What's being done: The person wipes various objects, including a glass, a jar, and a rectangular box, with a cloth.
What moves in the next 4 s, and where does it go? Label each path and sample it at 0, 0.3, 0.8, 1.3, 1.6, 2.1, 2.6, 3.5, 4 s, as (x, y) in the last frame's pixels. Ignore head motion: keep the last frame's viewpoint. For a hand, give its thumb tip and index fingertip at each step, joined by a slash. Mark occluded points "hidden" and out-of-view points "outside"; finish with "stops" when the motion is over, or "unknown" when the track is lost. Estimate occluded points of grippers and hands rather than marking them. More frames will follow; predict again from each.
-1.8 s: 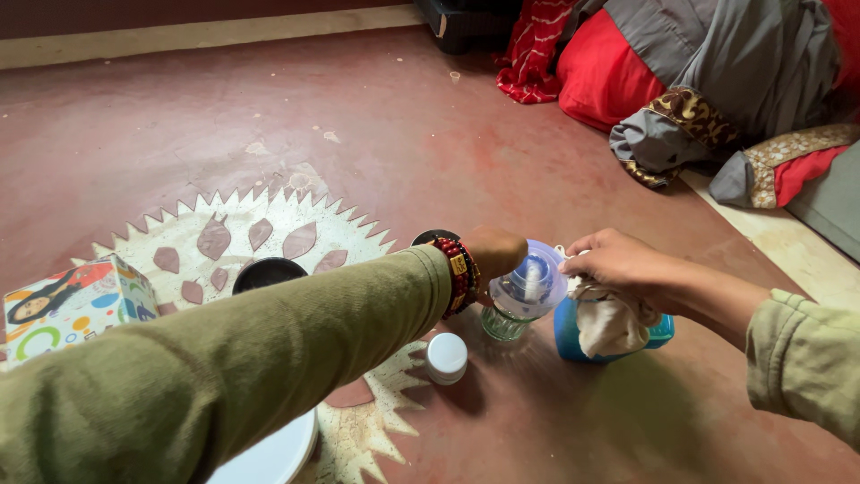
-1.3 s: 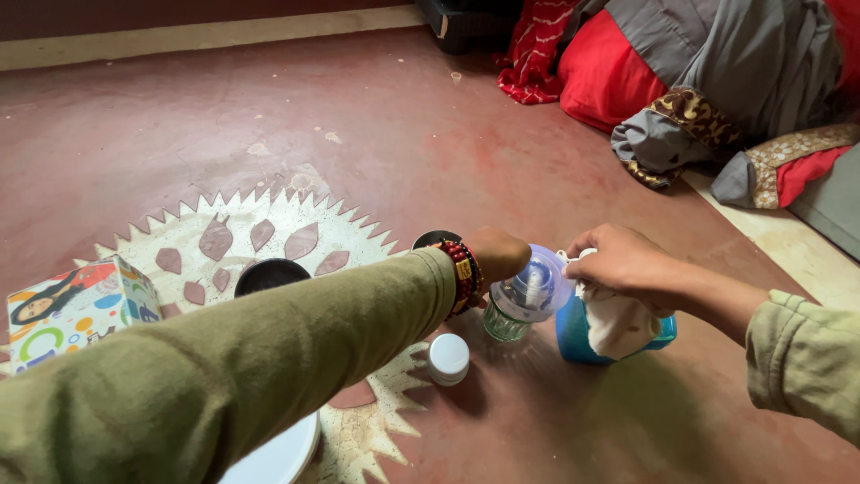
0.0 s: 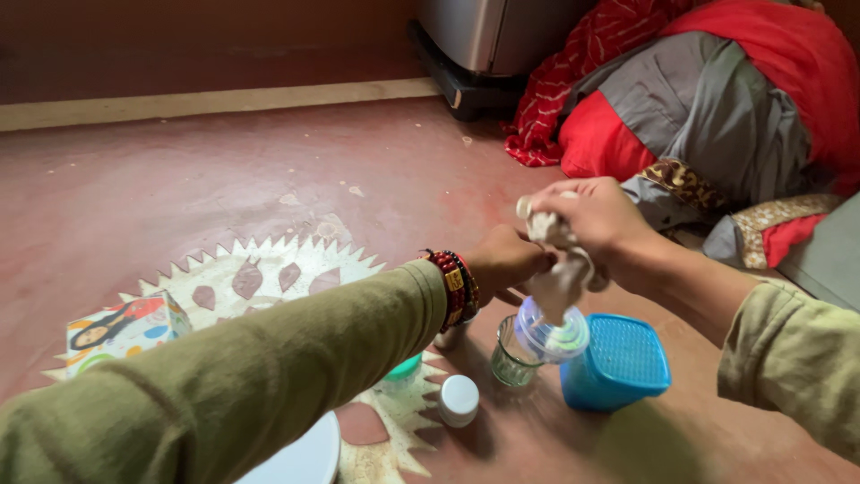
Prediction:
beige cloth: (562, 262) (517, 222) (445, 255) (441, 274) (401, 307) (391, 307) (376, 320) (373, 322) (398, 346)
left hand: (552, 252)/(551, 256) (499, 203)/(524, 238) (441, 249)/(451, 251) (430, 269)/(426, 279) (375, 290)/(378, 308) (365, 318)/(361, 319) (372, 336)/(364, 341) (379, 338)/(367, 329) (383, 348)/(372, 338)
right hand: (537, 203)/(528, 218) (522, 161)/(510, 169) (442, 263)/(422, 238) (441, 284)/(427, 263) (413, 298)/(401, 282) (402, 292)/(383, 276) (392, 324)/(357, 291) (391, 333)/(363, 297) (401, 352)/(385, 341)

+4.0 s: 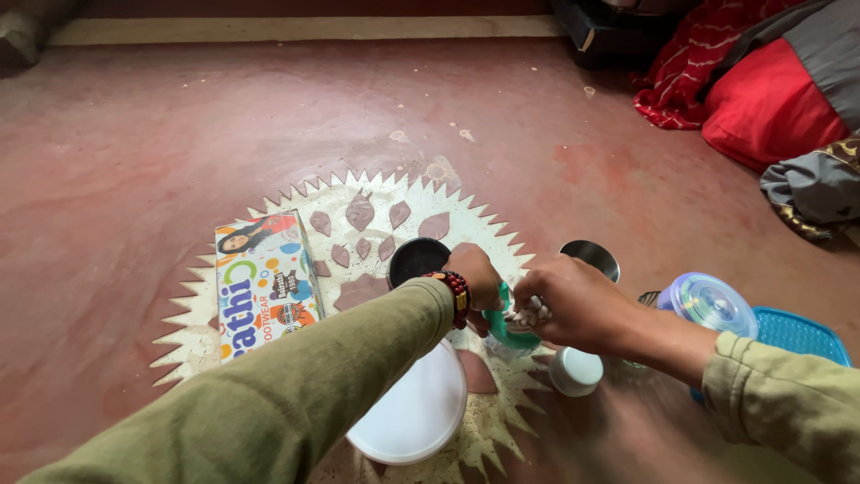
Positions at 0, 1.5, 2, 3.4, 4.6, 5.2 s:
beige cloth: (529, 313) (511, 312) (524, 317) outside outside outside
clear jar with green lid: (511, 331) (506, 337) (510, 339) hidden outside outside
right hand: (532, 320)/(516, 306) (523, 310)/(508, 287) (535, 318)/(516, 294) outside unknown

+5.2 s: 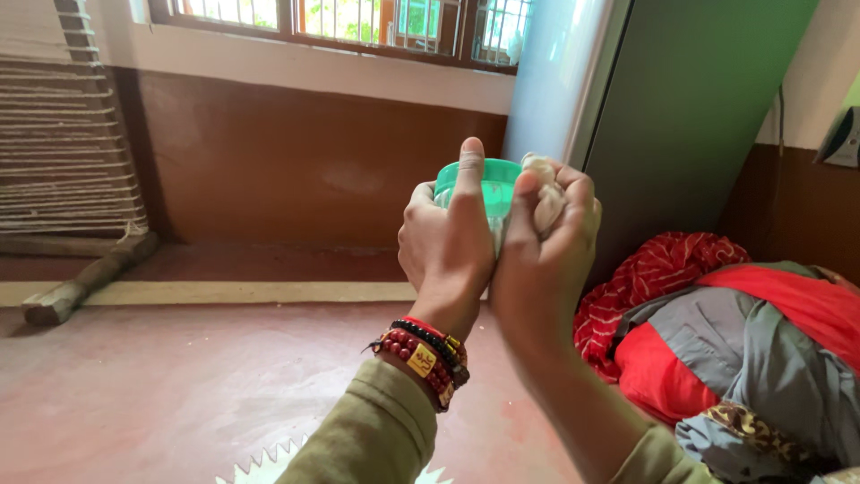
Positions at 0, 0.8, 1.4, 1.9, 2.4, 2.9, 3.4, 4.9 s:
beige cloth: (544, 192) (537, 247) (504, 254) (570, 295) (569, 278) (568, 261) (566, 252) (539, 254)
clear jar with green lid: (481, 199) (522, 219) (448, 214) (525, 272) (527, 282) (524, 268) (519, 233) (491, 220)
left hand: (471, 143)/(459, 198) (486, 161)/(497, 223) (415, 152)/(415, 202) (492, 197)/(508, 228) (482, 216)/(499, 239) (474, 215)/(472, 243) (560, 202)/(491, 222) (468, 164)/(482, 223)
right hand: (523, 172)/(533, 170) (582, 186)/(555, 186) (497, 258)/(503, 231) (557, 234)/(521, 235) (565, 244)/(536, 243) (573, 222)/(541, 229) (582, 240)/(562, 227) (561, 231)/(546, 221)

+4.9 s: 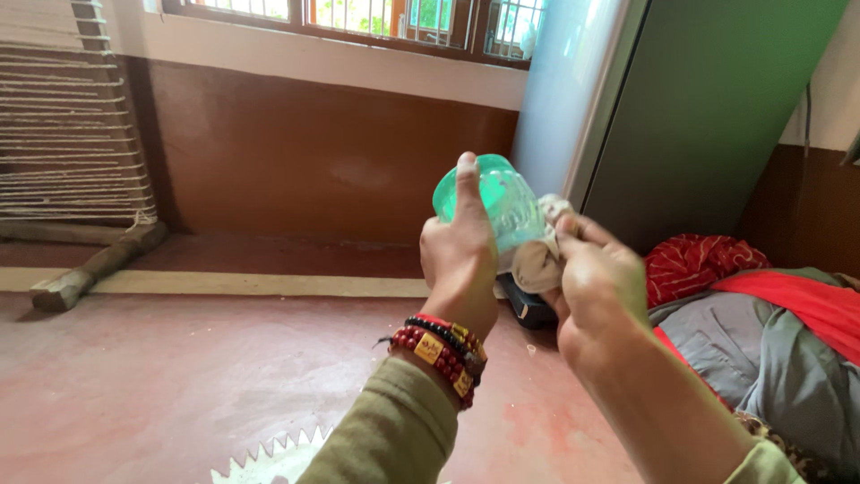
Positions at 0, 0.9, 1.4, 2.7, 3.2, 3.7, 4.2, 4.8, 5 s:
beige cloth: (542, 249) (552, 253) (590, 216) (592, 234) (551, 275) (554, 308) (551, 439) outside outside
clear jar with green lid: (492, 212) (519, 195) (540, 238) (544, 237) (526, 197) (491, 293) (461, 393) (451, 475) outside
left hand: (468, 153)/(483, 216) (503, 131)/(498, 198) (523, 169)/(513, 245) (523, 159)/(535, 206) (510, 127)/(487, 208) (531, 271)/(457, 258) (494, 395)/(450, 346) (477, 471)/(458, 438) (471, 472)/(456, 429)
right hand: (565, 226)/(550, 215) (574, 203)/(552, 204) (600, 184)/(597, 173) (602, 195)/(591, 196) (563, 236)/(547, 248) (543, 254)/(546, 281) (496, 427)/(461, 351) outside/(451, 423) outside/(461, 443)

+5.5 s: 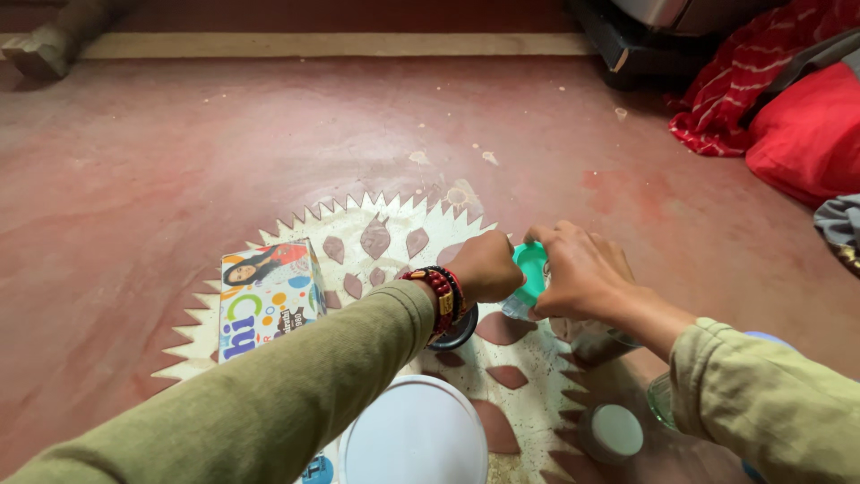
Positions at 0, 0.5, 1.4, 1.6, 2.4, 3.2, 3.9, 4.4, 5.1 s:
beige cloth: (585, 331) (569, 331) (488, 292) (471, 307) (477, 283) (577, 394) (571, 430) (581, 384) (571, 397)
clear jar with green lid: (529, 278) (513, 285) (535, 297) stops
black cylindrical container: (454, 329) (454, 329) (424, 341) (417, 355) (453, 340) (560, 426) (549, 439) (552, 435) (559, 438)
left hand: (519, 281)/(506, 274) (515, 283)/(505, 277) (437, 292)/(440, 281) (428, 344)/(445, 299) (484, 351)/(462, 300) (554, 427)/(543, 342) (533, 434)/(548, 368) (543, 433)/(542, 362) (543, 435)/(538, 369)
right hand: (533, 314)/(530, 245) (523, 310)/(513, 246) (460, 261)/(474, 242) (456, 277)/(462, 243) (484, 297)/(465, 257) (590, 396)/(564, 360) (574, 423)/(551, 400) (592, 430)/(554, 418) (594, 425)/(557, 429)

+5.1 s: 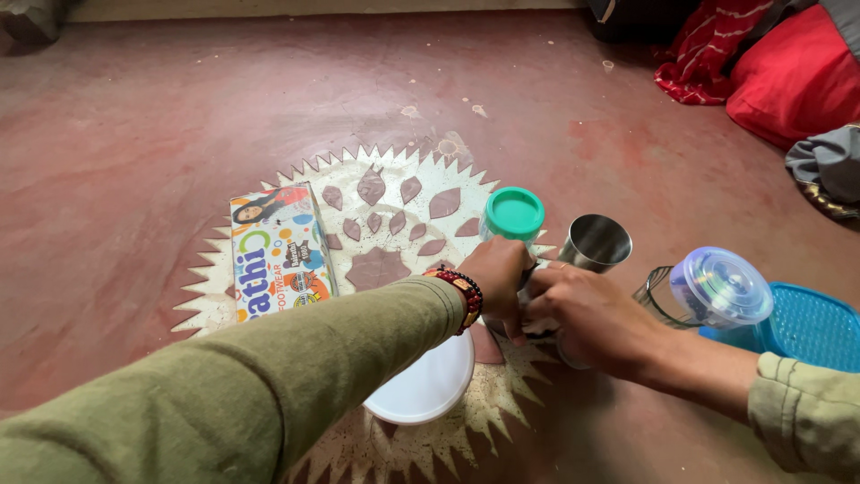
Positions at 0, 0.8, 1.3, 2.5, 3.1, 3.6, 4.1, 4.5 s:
beige cloth: (540, 302) (548, 330) (548, 326) (445, 285) (456, 232) (441, 262) (443, 263) (442, 246)
black cylindrical container: (524, 312) (524, 335) (518, 340) (516, 327) stops
round white lidded tub: (423, 378) (423, 378) (423, 378) (428, 356) (433, 280) (435, 293) stops
left hand: (518, 341)/(515, 290) (513, 351)/(530, 295) (506, 326)/(504, 301) (410, 295)/(405, 290) (401, 249)/(392, 247) (390, 254)/(378, 271) (392, 255)/(380, 261) (398, 240)/(383, 258)
right hand: (558, 323)/(528, 328) (560, 314)/(520, 298) (543, 315)/(511, 294) (449, 265)/(436, 256) (455, 219)/(443, 193) (449, 248)/(430, 225) (446, 256)/(426, 234) (438, 220)/(429, 196)

